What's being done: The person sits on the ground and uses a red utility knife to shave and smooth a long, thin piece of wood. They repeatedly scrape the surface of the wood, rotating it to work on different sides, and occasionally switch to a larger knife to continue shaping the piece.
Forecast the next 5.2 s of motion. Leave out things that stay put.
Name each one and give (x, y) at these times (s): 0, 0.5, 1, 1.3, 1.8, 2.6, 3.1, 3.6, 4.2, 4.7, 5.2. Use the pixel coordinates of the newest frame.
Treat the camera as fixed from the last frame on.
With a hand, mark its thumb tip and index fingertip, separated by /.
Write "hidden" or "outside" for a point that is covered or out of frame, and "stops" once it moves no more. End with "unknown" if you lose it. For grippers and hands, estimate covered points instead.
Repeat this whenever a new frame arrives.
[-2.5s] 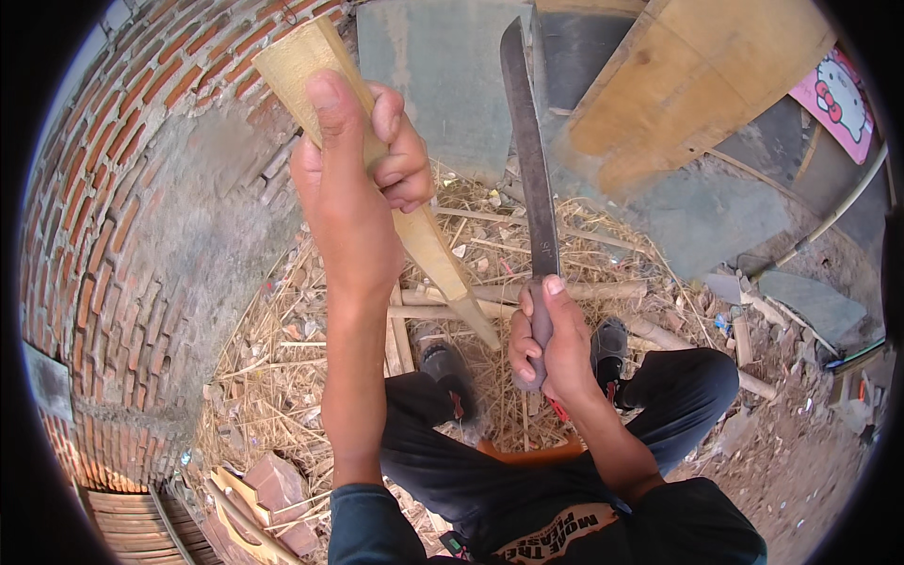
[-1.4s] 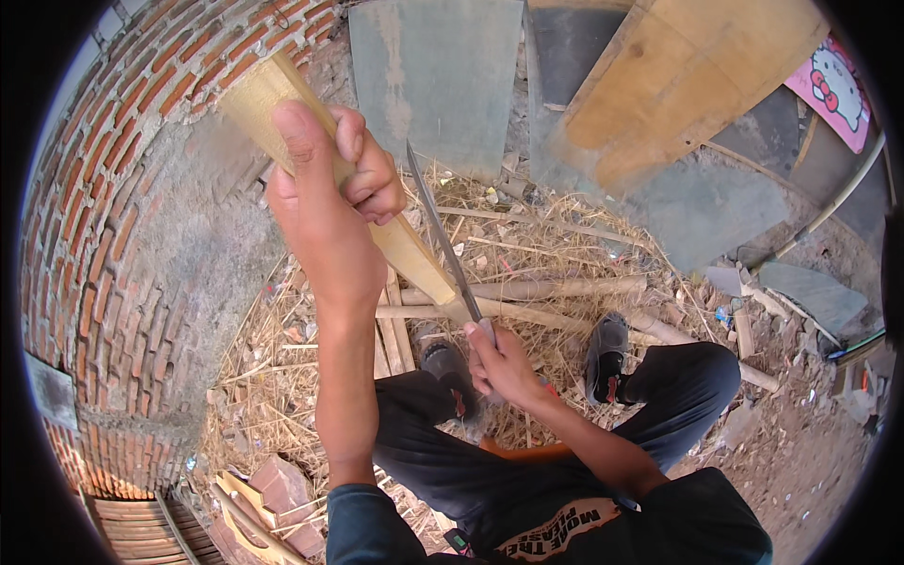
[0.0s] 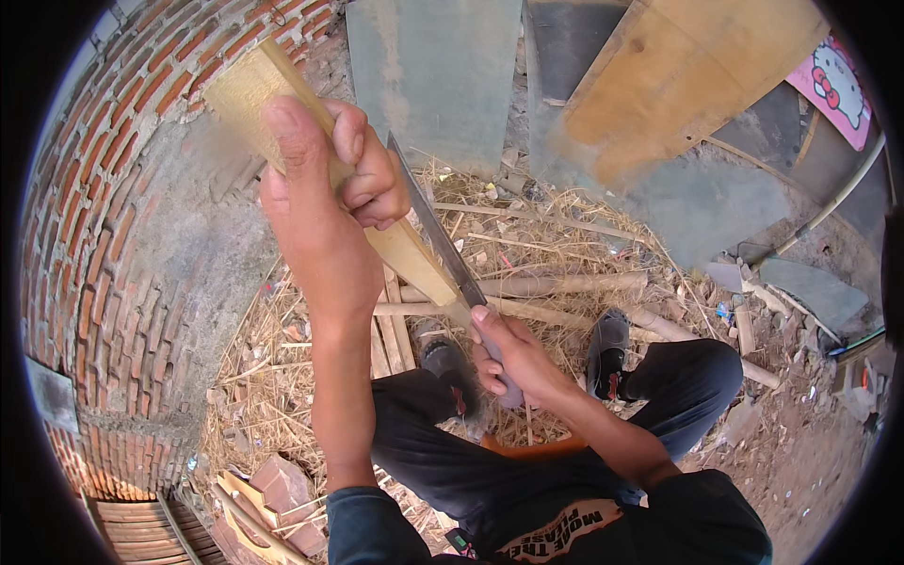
long bamboo strip: (407, 254) (392, 261) (396, 257) (391, 257) (405, 247) (403, 219) (398, 224) (395, 231) (381, 240) (378, 239) (396, 246)
machete with gray handle: (452, 261) (447, 264) (454, 276) (464, 267) (448, 254) (447, 237) (439, 231) (435, 232) (417, 227) (456, 281) (482, 312)
left hand: (254, 99)/(340, 152) (251, 115)/(335, 165) (249, 108)/(328, 155) (243, 105)/(321, 149) (260, 90)/(341, 132) (157, 36)/(253, 70) (161, 33)/(244, 88) (143, 47)/(236, 93) (125, 73)/(228, 107) (130, 72)/(220, 113) (135, 73)/(210, 138)
right hand: (480, 304)/(478, 341) (470, 312)/(472, 344) (474, 322)/(475, 350) (491, 313)/(482, 346) (480, 303)/(474, 344) (476, 297)/(473, 338) (462, 294)/(465, 330) (458, 298)/(466, 335) (442, 330)/(454, 341) (464, 348)/(477, 360) (487, 363)/(493, 370)

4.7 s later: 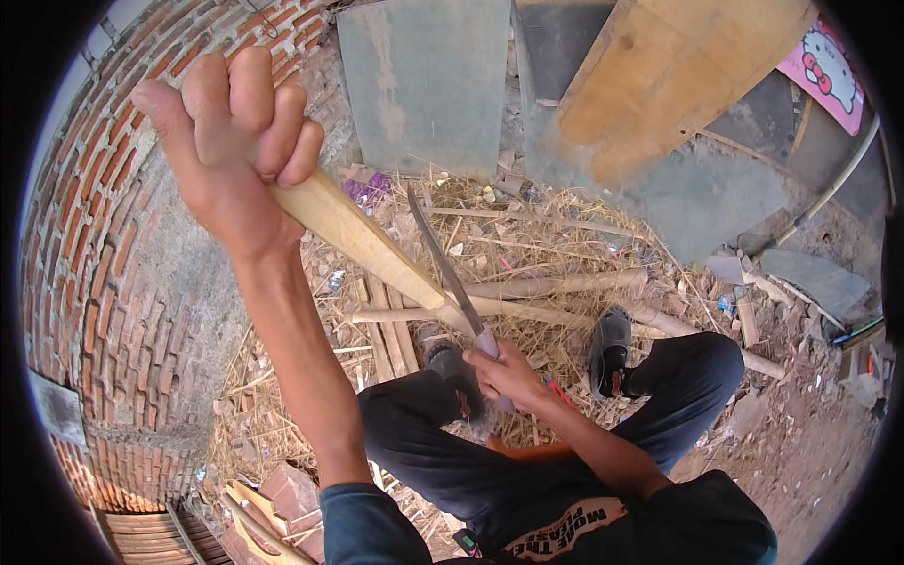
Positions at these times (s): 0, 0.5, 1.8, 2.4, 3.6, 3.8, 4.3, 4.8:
long bamboo strip: (370, 249) (386, 255) (333, 242) (318, 256) (311, 264) (341, 311) (318, 384) (341, 383)
machete with gray handle: (455, 285) (483, 315) (444, 281) (408, 272) (494, 361) (470, 321) (513, 299) (588, 269)
left hand: (126, 98)/(214, 134) (131, 101)/(206, 159) (308, 235)/(361, 268) (304, 258)/(360, 283) (291, 271)/(348, 292) (215, 311)/(280, 315) (111, 508)/(151, 496) (147, 504)/(177, 497)
right hand: (465, 352)/(478, 363) (489, 365)/(496, 372) (452, 362)/(465, 373) (424, 350)/(436, 355) (513, 395)/(518, 394) (498, 384)/(505, 384) (519, 339)/(526, 344) (570, 297)/(565, 308)

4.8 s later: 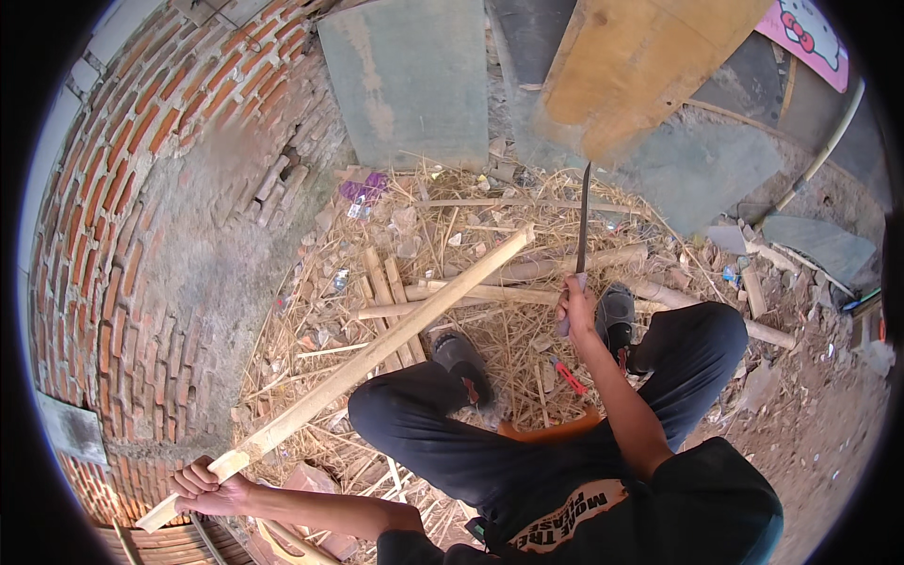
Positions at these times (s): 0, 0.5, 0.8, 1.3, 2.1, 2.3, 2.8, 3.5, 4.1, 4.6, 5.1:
long bamboo strip: (346, 376) (316, 365) (336, 355) (324, 375) (333, 380) (333, 393) (343, 408) (353, 414) (352, 416) (360, 408) (378, 363)
machete with gray handle: (582, 247) (588, 280) (553, 295) (521, 331) (524, 348) (509, 344) (495, 335) (513, 357) (510, 359) (520, 321) (558, 213)
left hand: (165, 505)/(193, 496) (188, 399)/(234, 387) (230, 372)/(280, 363) (225, 406)/(267, 395) (246, 407)/(285, 399) (247, 422)/(282, 413) (255, 451)/(284, 440) (262, 461)/(291, 451) (262, 465)/(291, 456) (254, 490)/(279, 476) (252, 503)/(271, 489)
right hand: (567, 276)/(563, 288) (579, 299)/(575, 314) (554, 321)/(554, 341) (531, 353)/(546, 368) (537, 364)/(551, 385) (527, 361)/(538, 380) (525, 364)/(532, 388) (532, 372)/(544, 395) (529, 376)/(540, 397) (523, 350)/(533, 365) (546, 255)/(529, 258)

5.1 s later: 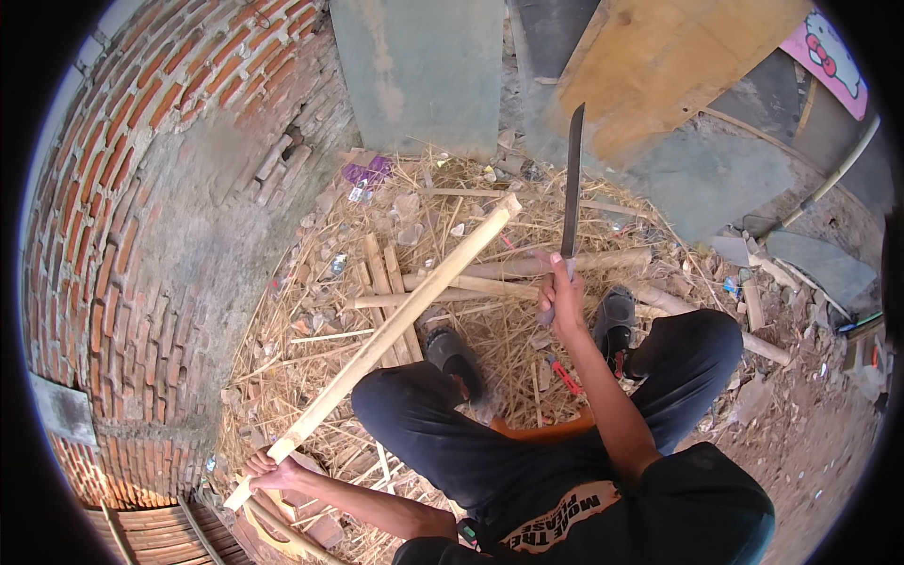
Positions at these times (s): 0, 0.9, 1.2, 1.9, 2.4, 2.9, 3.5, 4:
long bamboo strip: (374, 350) (414, 357) (430, 346) (451, 297) (469, 318) (512, 317) (506, 328) (505, 339)
machete with gray handle: (571, 212) (627, 174) (643, 184) (699, 177) (659, 158) (459, 307) (502, 232) (531, 199)
left hand: (240, 488)/(260, 475) (245, 470)/(259, 456) (273, 443)/(306, 439) (425, 343)/(410, 307) (466, 378)/(452, 384) (504, 359)/(498, 385) (495, 378)/(486, 412) (490, 394)/(481, 427)
right hand: (556, 254)/(537, 255) (598, 203)/(596, 220) (616, 208)/(614, 222) (669, 198)/(661, 213) (640, 272)/(634, 275) (545, 348)/(554, 323) (578, 290)/(578, 275) (588, 269)/(585, 253)

